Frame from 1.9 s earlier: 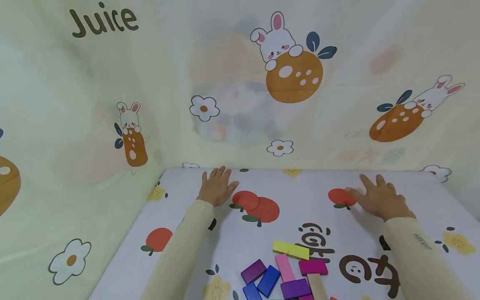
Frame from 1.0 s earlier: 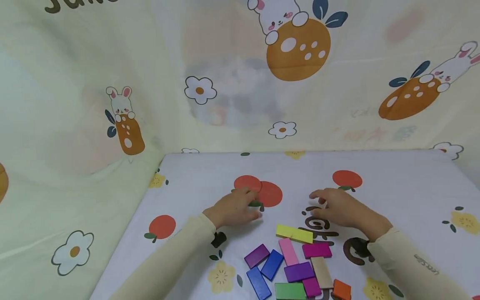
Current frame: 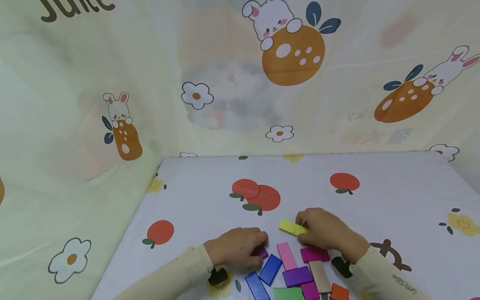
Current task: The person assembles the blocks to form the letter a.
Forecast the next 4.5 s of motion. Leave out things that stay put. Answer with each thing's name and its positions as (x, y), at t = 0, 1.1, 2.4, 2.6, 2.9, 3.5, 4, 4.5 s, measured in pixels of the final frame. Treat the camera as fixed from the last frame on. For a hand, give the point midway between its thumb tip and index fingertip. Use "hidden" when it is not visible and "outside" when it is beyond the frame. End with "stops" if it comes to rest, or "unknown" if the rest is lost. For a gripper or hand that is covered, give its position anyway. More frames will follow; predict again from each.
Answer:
dark purple block: (259, 252) (284, 207) (298, 186) stops
long yellow block: (295, 228) (326, 215) stops
light pink block: (287, 256) (287, 256) (287, 256) (291, 259) (289, 248) (285, 227) (277, 203) (281, 190)
left hand: (271, 251) (289, 206) (298, 246) (302, 255) (306, 254) (294, 226) (283, 203) (286, 191)
right hand: (304, 231) (330, 209) (308, 186) stops

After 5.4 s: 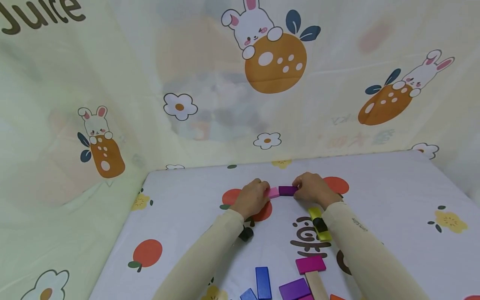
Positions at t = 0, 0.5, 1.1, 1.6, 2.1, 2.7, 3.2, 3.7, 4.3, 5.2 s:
long yellow block: (319, 223) (319, 223) (319, 223) (319, 223) (319, 223) (319, 223) (317, 218) (310, 204) (308, 200) (307, 199)
right hand: (300, 190) (299, 189) (299, 189) (299, 189) (299, 187) (323, 212) (319, 207) (314, 197) (314, 200) (310, 195)

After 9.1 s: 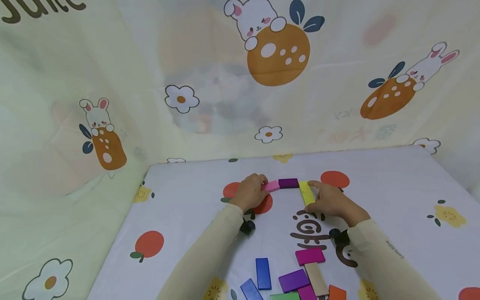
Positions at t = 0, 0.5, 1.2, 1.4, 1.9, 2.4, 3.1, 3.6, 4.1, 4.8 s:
right hand: (312, 194) (314, 196) (314, 195) (314, 195) (310, 192) (310, 194) (311, 193) (311, 193) (311, 192) (323, 192)

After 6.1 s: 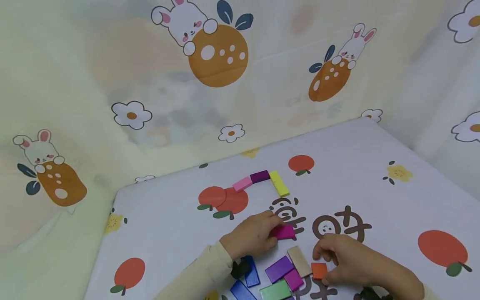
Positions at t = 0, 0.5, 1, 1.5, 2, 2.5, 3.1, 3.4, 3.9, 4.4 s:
magenta rectangular block: (282, 232) (267, 215) (269, 211) (270, 209) (270, 205) stops
small orange block: (319, 270) (306, 235) (293, 210) (289, 204) (287, 202) (287, 202) stops
left hand: (286, 229) (271, 213) (273, 209) (276, 207) (277, 205) stops
right hand: (323, 267) (311, 233) (299, 209) (296, 203) (295, 195) stops

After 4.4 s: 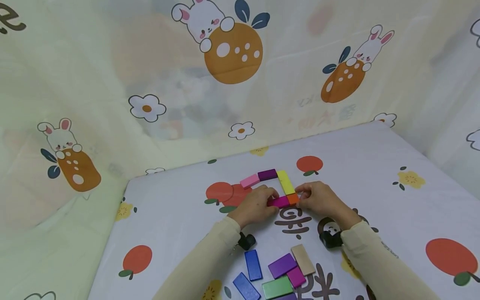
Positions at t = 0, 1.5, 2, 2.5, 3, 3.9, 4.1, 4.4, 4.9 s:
blue block: (253, 265) (253, 265) (253, 265) (253, 265) (252, 262) (254, 224) (254, 221) (254, 215) (257, 210)
left hand: (286, 202) (285, 202) (284, 201) (266, 222) (265, 249) (263, 221) (261, 218) (262, 213) (265, 208)
right hand: (301, 197) (302, 197) (302, 197) (304, 202) (303, 230) (301, 243) stops

